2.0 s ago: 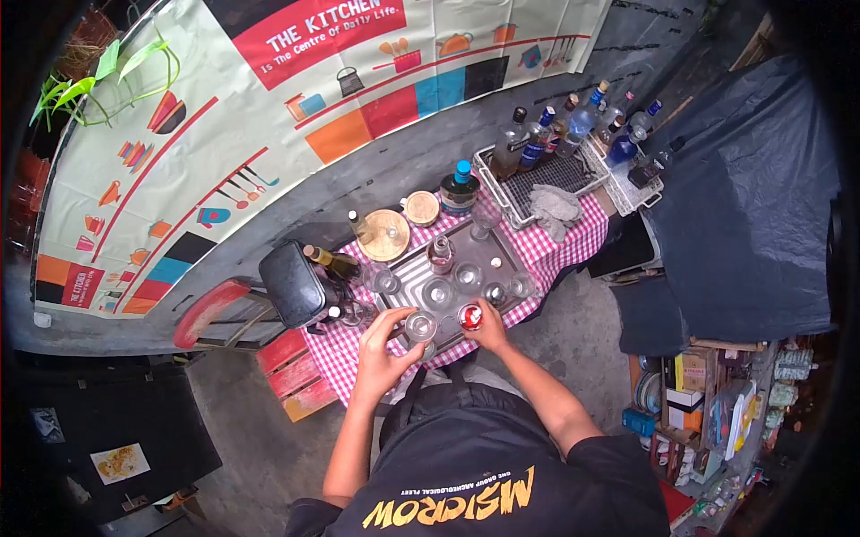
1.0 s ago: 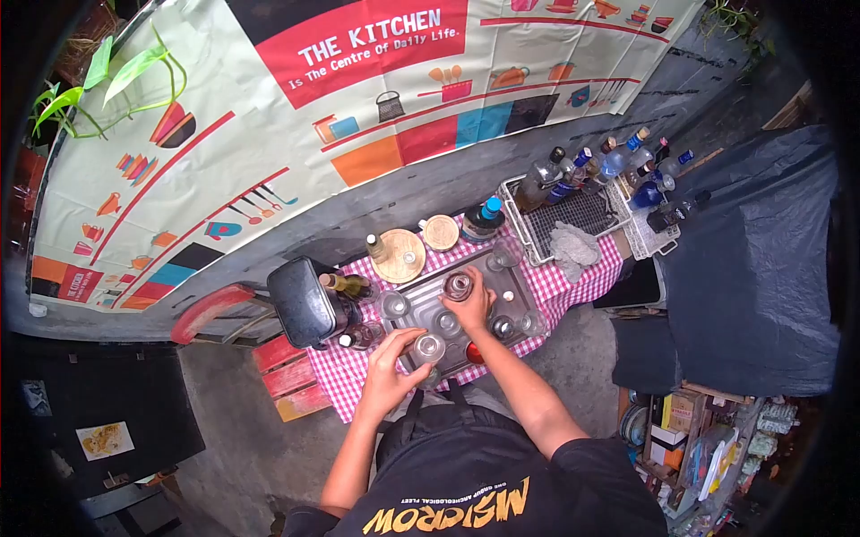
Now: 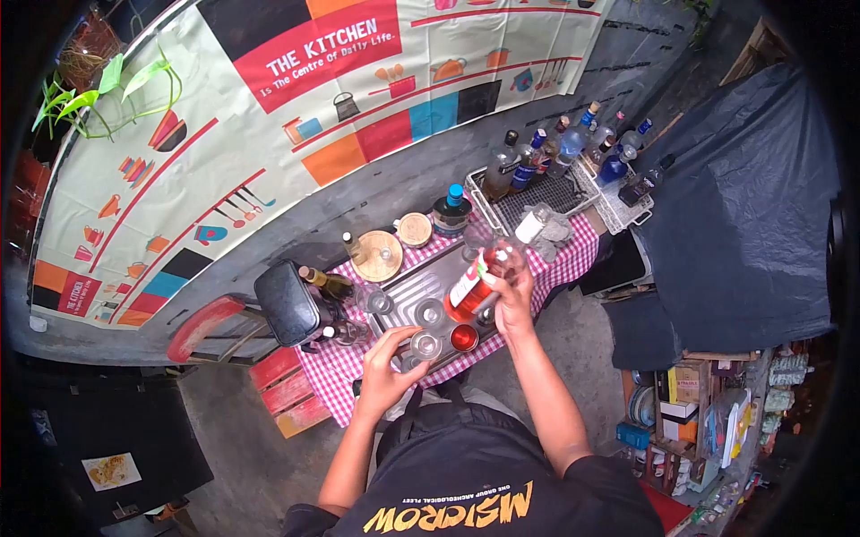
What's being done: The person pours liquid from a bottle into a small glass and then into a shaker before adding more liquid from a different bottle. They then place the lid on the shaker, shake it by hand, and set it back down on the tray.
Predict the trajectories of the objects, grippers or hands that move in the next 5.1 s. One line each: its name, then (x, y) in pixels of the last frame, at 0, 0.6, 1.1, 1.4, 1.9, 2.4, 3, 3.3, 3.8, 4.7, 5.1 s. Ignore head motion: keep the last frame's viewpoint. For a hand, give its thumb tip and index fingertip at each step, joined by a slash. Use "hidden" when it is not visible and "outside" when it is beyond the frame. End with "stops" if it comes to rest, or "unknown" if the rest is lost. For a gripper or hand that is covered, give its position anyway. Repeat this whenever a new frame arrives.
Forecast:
small clear shot glass: (425, 346) (441, 352) (449, 355) (449, 357) (449, 362) stops
clear bottle of red liquor: (477, 283) (541, 347) (536, 380) (534, 383) (531, 385) stops
left hand: (427, 360)/(420, 330) (443, 370)/(437, 334) (447, 374)/(442, 335) (448, 375)/(441, 337) (449, 377)/(444, 338) (450, 379)/(446, 341) stops
right hand: (484, 277)/(499, 243) (518, 370)/(524, 324) (538, 388)/(541, 336) (545, 389)/(546, 338) (548, 388)/(548, 340) (550, 389)/(550, 341) (554, 391)/(553, 337) (554, 392)/(553, 337) (557, 387)/(561, 344) stops

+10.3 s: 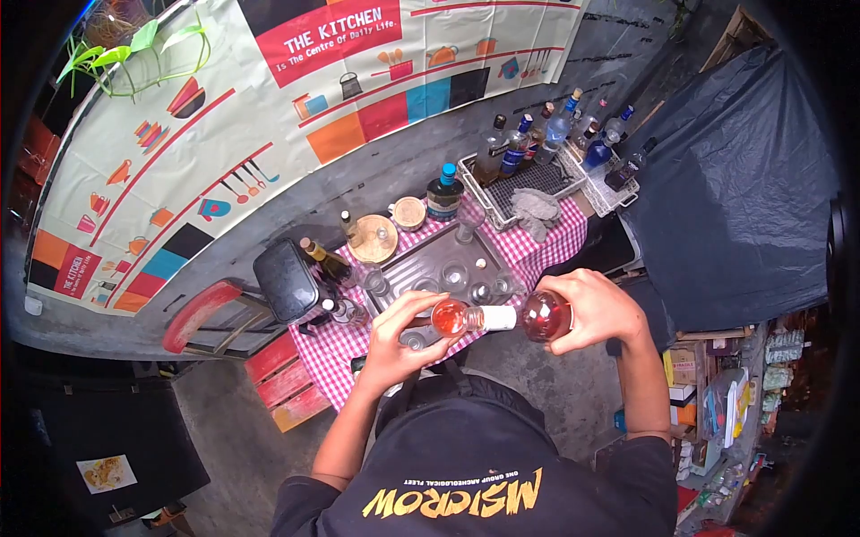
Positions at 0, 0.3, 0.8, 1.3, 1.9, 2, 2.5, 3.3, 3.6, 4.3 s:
small clear shot glass: (449, 317) (447, 318) (433, 307) (399, 293) (388, 279) (388, 277) (387, 274) (408, 287) (411, 298) (418, 311)
clear bottle of red liquor: (537, 317) (536, 321) (525, 310) (456, 246) (435, 240) (433, 243) (430, 251) stops
left hand: (451, 338)/(445, 296) (450, 338)/(444, 295) (436, 328)/(429, 288) (406, 312)/(390, 277) (396, 295)/(381, 263) (396, 292)/(381, 262) (396, 289)/(380, 261) (418, 304)/(401, 272) (419, 315)/(407, 281) (423, 330)/(416, 292)
right hand: (551, 346)/(545, 300) (549, 353)/(539, 309) (516, 349)/(511, 297) (436, 273)/(448, 234) (423, 257)/(434, 227) (423, 259)/(432, 230) (423, 271)/(431, 236) (455, 333)/(465, 299) (452, 330)/(463, 302) (449, 329)/(465, 293)

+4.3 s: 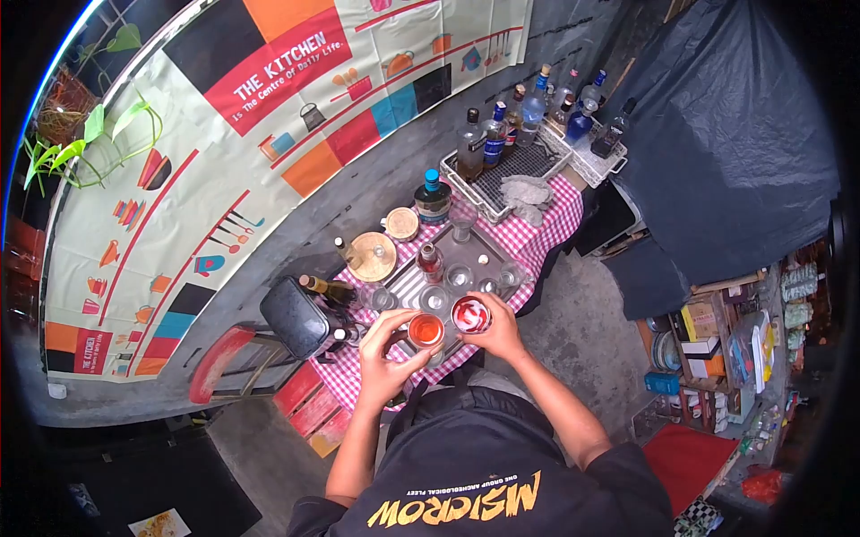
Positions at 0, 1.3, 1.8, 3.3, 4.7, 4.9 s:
small clear shot glass: (425, 330) (450, 329) stops
left hand: (433, 348)/(418, 313) (450, 347)/(442, 311) (451, 346)/(445, 312) (457, 347)/(459, 313) stops
right hand: (461, 336)/(470, 298) (444, 356)/(454, 304) (446, 357)/(455, 305) stops

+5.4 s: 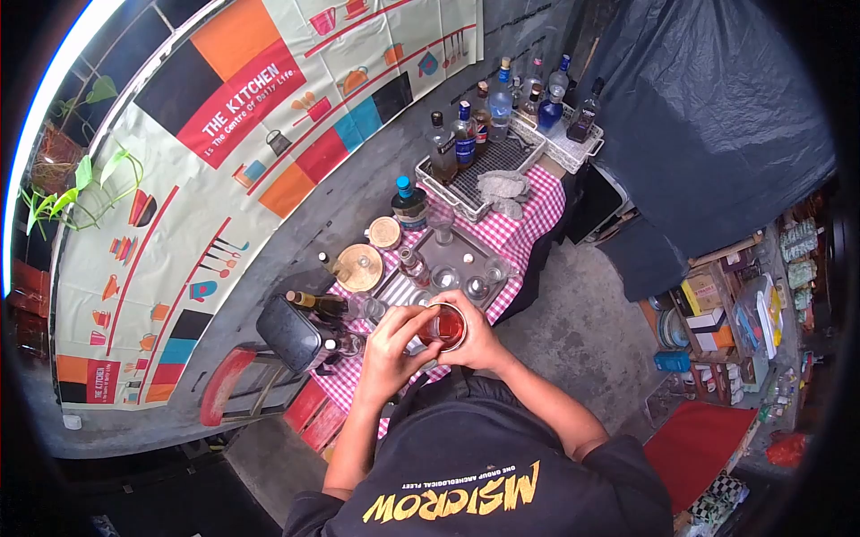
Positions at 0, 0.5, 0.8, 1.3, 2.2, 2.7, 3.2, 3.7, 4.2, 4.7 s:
small clear shot glass: (429, 329) (434, 329) (441, 327) (454, 321) (449, 342) stops
tall glass with red drink: (447, 326) (452, 327) (459, 325) (471, 324) (468, 342) stops
left hand: (437, 347)/(437, 308) (441, 347)/(444, 308) (447, 345)/(450, 306) (459, 341)/(465, 302) (453, 362)/(464, 324) stops
right hand: (432, 354)/(435, 304) (437, 355)/(440, 302) (445, 355)/(445, 301) (453, 351)/(457, 298) (446, 369)/(457, 314) (449, 370)/(462, 318) (448, 371)/(462, 319) unknown

